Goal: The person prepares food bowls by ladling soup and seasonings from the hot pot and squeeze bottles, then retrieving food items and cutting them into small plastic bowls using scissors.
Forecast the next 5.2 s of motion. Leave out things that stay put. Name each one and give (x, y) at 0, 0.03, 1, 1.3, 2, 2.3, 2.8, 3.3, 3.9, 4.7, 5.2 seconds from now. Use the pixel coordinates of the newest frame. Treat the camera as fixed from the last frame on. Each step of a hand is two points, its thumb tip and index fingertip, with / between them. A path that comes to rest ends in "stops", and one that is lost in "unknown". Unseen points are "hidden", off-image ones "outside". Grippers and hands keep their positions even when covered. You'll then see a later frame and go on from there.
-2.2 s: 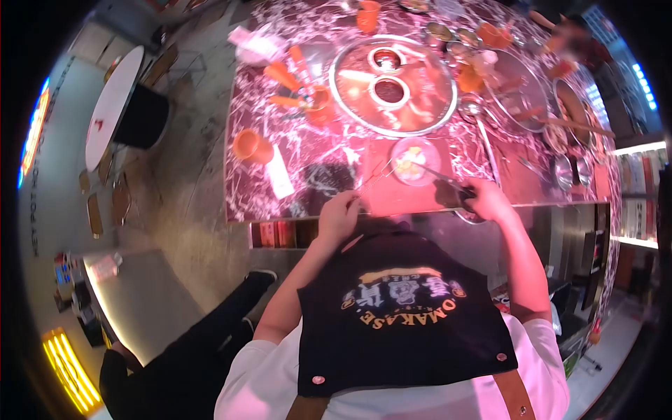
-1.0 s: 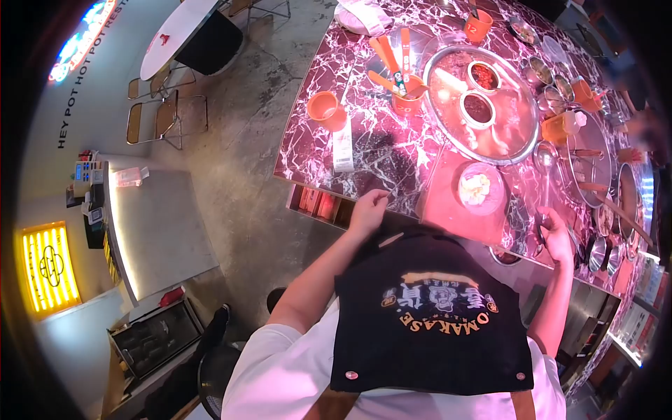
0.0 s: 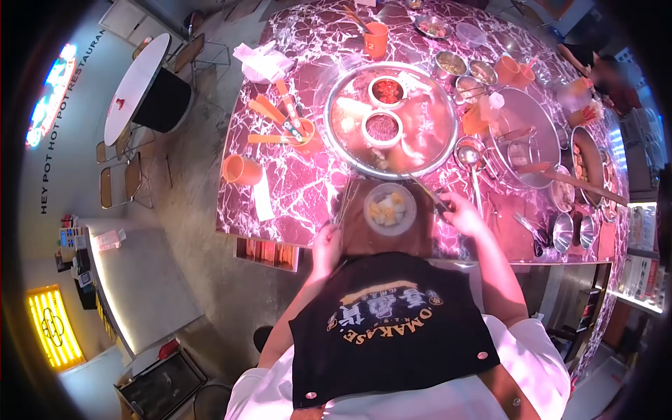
black-handled kitchen scissors: (433, 197) (434, 197) (375, 91) (358, 82) (390, 73) (391, 75) (386, 79) (447, 122) (420, 177) (432, 167) (399, 175)
thin metal skewer: (343, 202) (344, 200) (311, 229) (299, 246) (352, 101) (352, 114) (353, 137) (354, 162) (349, 177) (380, 162) (366, 175)
pale piece of cooked offal: hidden hidden hidden hidden hidden hidden hidden hidden (384, 164) (393, 152) (375, 164)
left hand: (338, 229)/(340, 225) (337, 229)/(338, 225) (297, 235)/(299, 231) (317, 250)/(318, 245) (350, 115)/(351, 115) (359, 112)/(360, 110) (357, 118)/(354, 115) (342, 186)/(344, 183) (334, 191)/(334, 185) (370, 170)/(371, 168) (357, 181)/(360, 178)
right hand: (444, 215)/(440, 199) (444, 216)/(440, 201) (398, 101)/(389, 87) (373, 84)/(367, 79) (404, 78)/(395, 68) (407, 79)/(395, 70) (401, 81)/(389, 69) (466, 137)/(462, 120) (431, 188)/(430, 171) (447, 189)/(444, 166) (414, 189)/(415, 163)

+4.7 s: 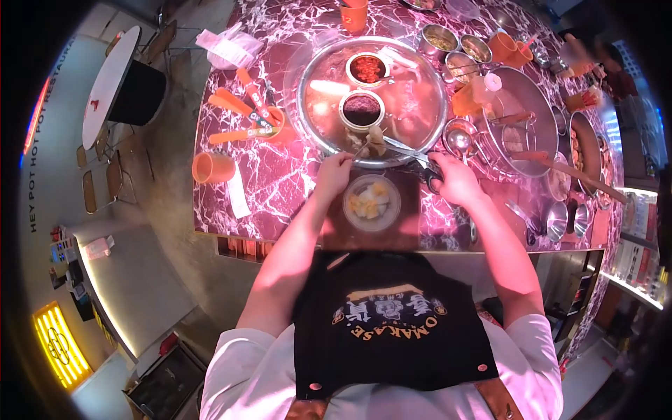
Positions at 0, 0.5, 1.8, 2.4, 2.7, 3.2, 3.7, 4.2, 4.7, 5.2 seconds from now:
black-handled kitchen scissors: (418, 157) (381, 167) (395, 237) (410, 258) (399, 245) (390, 232) (402, 228) (448, 139) (445, 116) (443, 108)
thin metal skewer: (360, 150) (346, 165) (341, 222) (340, 223) (346, 222) (344, 217) (346, 218) (336, 182) (358, 146) (415, 81)
pale piece of cooked offal: (375, 140) (355, 154) (360, 205) (359, 209) (363, 208) (360, 206) hidden hidden hidden hidden
left hand: (350, 160)/(351, 157) (336, 173)/(339, 168) (328, 233)/(332, 227) (326, 234)/(330, 228) (329, 234)/(333, 228) (329, 229)/(333, 222) (327, 225)/(330, 221) (313, 211)/(317, 205) (344, 155)/(346, 151) (405, 96)/(404, 99)
right hand: (436, 181)/(432, 156) (398, 183)/(400, 154) (414, 267)/(411, 243) (421, 287)/(427, 259) (416, 273)/(414, 247) (400, 264)/(411, 235) (426, 255)/(422, 234) (445, 139)/(449, 146) (445, 131)/(453, 116) (451, 135)/(459, 117)

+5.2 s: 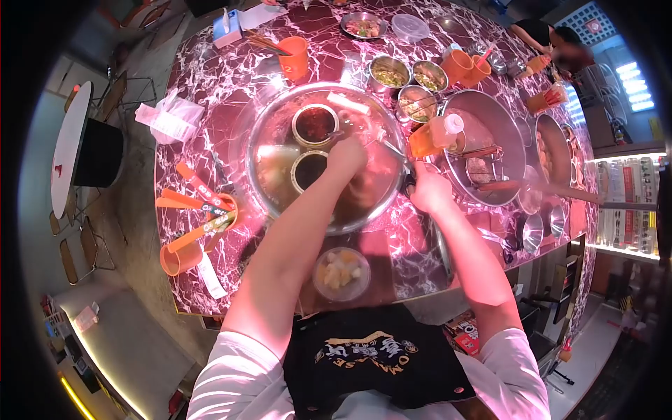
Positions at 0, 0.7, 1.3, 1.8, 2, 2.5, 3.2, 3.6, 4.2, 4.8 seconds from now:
black-handled kitchen scissors: (401, 160) (411, 173) (414, 170) (416, 168) (422, 170) (416, 170) (404, 155) (397, 149) (388, 151) (395, 273)
thin metal skewer: (368, 132) (366, 159) (363, 149) (370, 130) (376, 138) (368, 130) (370, 144) (364, 151) (355, 145) (327, 254)
ragged chunk of cooked meat: (376, 130) (376, 130) (379, 128) (390, 136) (394, 137) (387, 137) (382, 124) (378, 132) (368, 174) (354, 238)
left hand: (359, 152)/(358, 153) (362, 177)/(366, 177) (357, 164)/(362, 161) (364, 147)/(361, 144) (370, 150)/(367, 150) (362, 146)/(360, 146) (361, 162)/(367, 158) (357, 170)/(364, 167) (351, 162)/(358, 160) (307, 269)/(316, 259)
right hand: (413, 189)/(420, 165) (424, 203)/(428, 180) (421, 198)/(432, 174) (421, 199)/(434, 179) (427, 199)/(438, 178) (426, 203)/(436, 181) (404, 174)/(420, 156) (399, 170)/(408, 150) (393, 172)/(399, 152) (408, 308)/(419, 274)

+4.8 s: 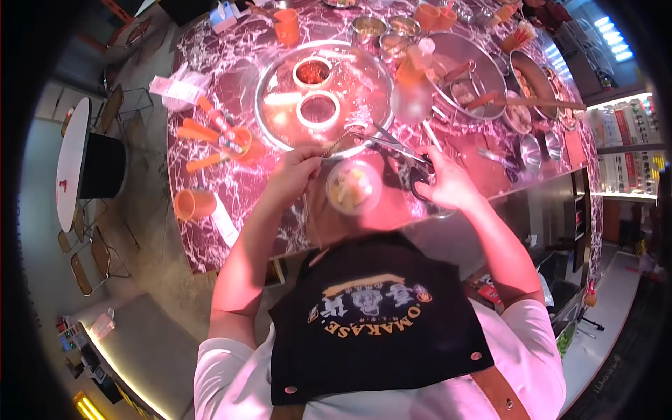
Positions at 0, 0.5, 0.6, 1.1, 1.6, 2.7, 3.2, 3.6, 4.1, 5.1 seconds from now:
black-handled kitchen scissors: (401, 152) (389, 201) (392, 206) (400, 208) (409, 201) (393, 104) (389, 104) (379, 98) (401, 119) (392, 131)
thin metal skewer: (336, 143) (334, 203) (334, 202) (333, 206) (331, 202) (315, 172) (322, 156) (315, 167) (328, 139) hidden
ragged chunk of cooked meat: (358, 123) (344, 192) (345, 193) (347, 192) hidden hidden hidden hidden hidden hidden
dark strip of cooked meat: hidden hidden hidden hidden hidden (350, 85) (350, 85) (356, 90) (363, 98) hidden
left hand: (319, 157)/(327, 152) (320, 218)/(329, 220) (319, 218)/(327, 214) (319, 221)/(321, 209) (315, 219)/(319, 211) (297, 193)/(299, 190) (302, 178)/(305, 174) (298, 188)/(302, 184) (316, 153)/(317, 149) (362, 127)/(363, 126)
right hand: (421, 186)/(424, 152) (415, 231)/(413, 197) (415, 232)/(410, 202) (421, 236)/(419, 207) (441, 224)/(429, 200) (419, 114)/(406, 103) (402, 121)/(403, 103) (397, 105)/(394, 99) (417, 132)/(410, 125) (394, 147)/(398, 134)

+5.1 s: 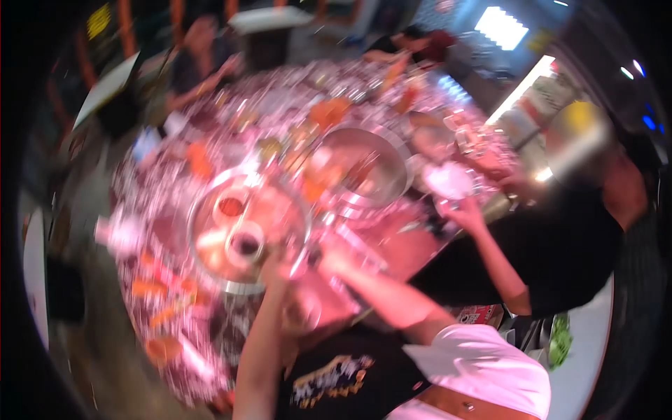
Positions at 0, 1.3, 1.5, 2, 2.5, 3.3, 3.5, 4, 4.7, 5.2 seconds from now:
black-handled kitchen scissors: (313, 248) (312, 242) (313, 240) (314, 240) (318, 245) (343, 315) (341, 320) (330, 323) (346, 323) (336, 320)
thin metal skewer: hidden (285, 243) (284, 242) (281, 241) (278, 269) (274, 316) (281, 315) (282, 325) (287, 329) (291, 332)
dark strip of cooked meat: hidden (289, 232) (293, 237) (289, 234) (284, 252) (289, 306) (286, 310) (285, 320) (290, 320) (293, 320)
left hand: (286, 252)/(287, 250) (279, 253)/(280, 249) (278, 250)/(280, 248) (275, 247)/(277, 244) (267, 249)/(268, 247) (272, 329)/(271, 321) (275, 336)/(271, 328) (277, 344)/(275, 335) (286, 346)/(286, 336) (283, 346)/(281, 340)
right hand: (319, 262)/(319, 247) (330, 261)/(329, 242) (331, 258)/(332, 236) (332, 257)/(329, 236) (332, 261)/(333, 237) (374, 332)/(366, 308) (370, 339)/(360, 316) (357, 340)/(349, 316) (372, 338)/(363, 317) (363, 341)/(356, 316)

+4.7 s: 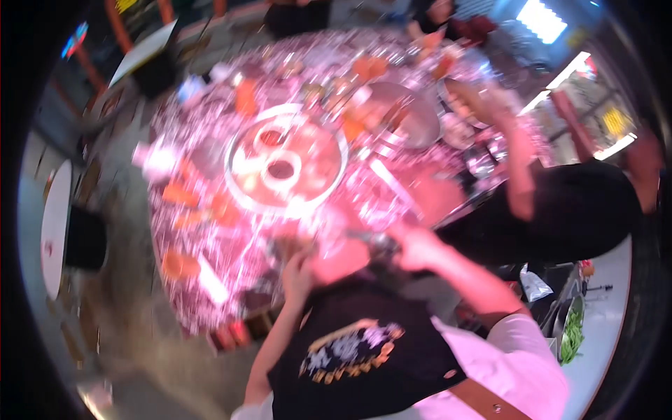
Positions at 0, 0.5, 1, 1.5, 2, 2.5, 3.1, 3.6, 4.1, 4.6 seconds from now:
black-handled kitchen scissors: (372, 239) (362, 234) (357, 233) (365, 236) (367, 227) (362, 233) (342, 229) (361, 167) (340, 146) (331, 154)
thin metal skewer: (312, 245) (315, 249) (313, 244) (309, 247) (305, 242) (304, 242) (299, 239) (281, 213) (282, 197) (301, 178)
left hand: (308, 261)/(310, 253) (304, 262)/(304, 256) (304, 267)/(305, 256) (302, 266)/(304, 257) (293, 261)/(298, 249) (291, 258)/(294, 249) (279, 251)/(282, 248) (267, 228)/(269, 225) (272, 213)/(274, 212) (290, 201)/(292, 201)
right hand: (395, 257)/(389, 236) (386, 261)/(382, 235) (381, 256)/(375, 233) (388, 253)/(380, 234) (393, 245)/(383, 225) (390, 246)/(378, 230) (379, 236)/(360, 222) (381, 177)/(372, 166) (364, 148)/(362, 145) (346, 156)/(337, 157)

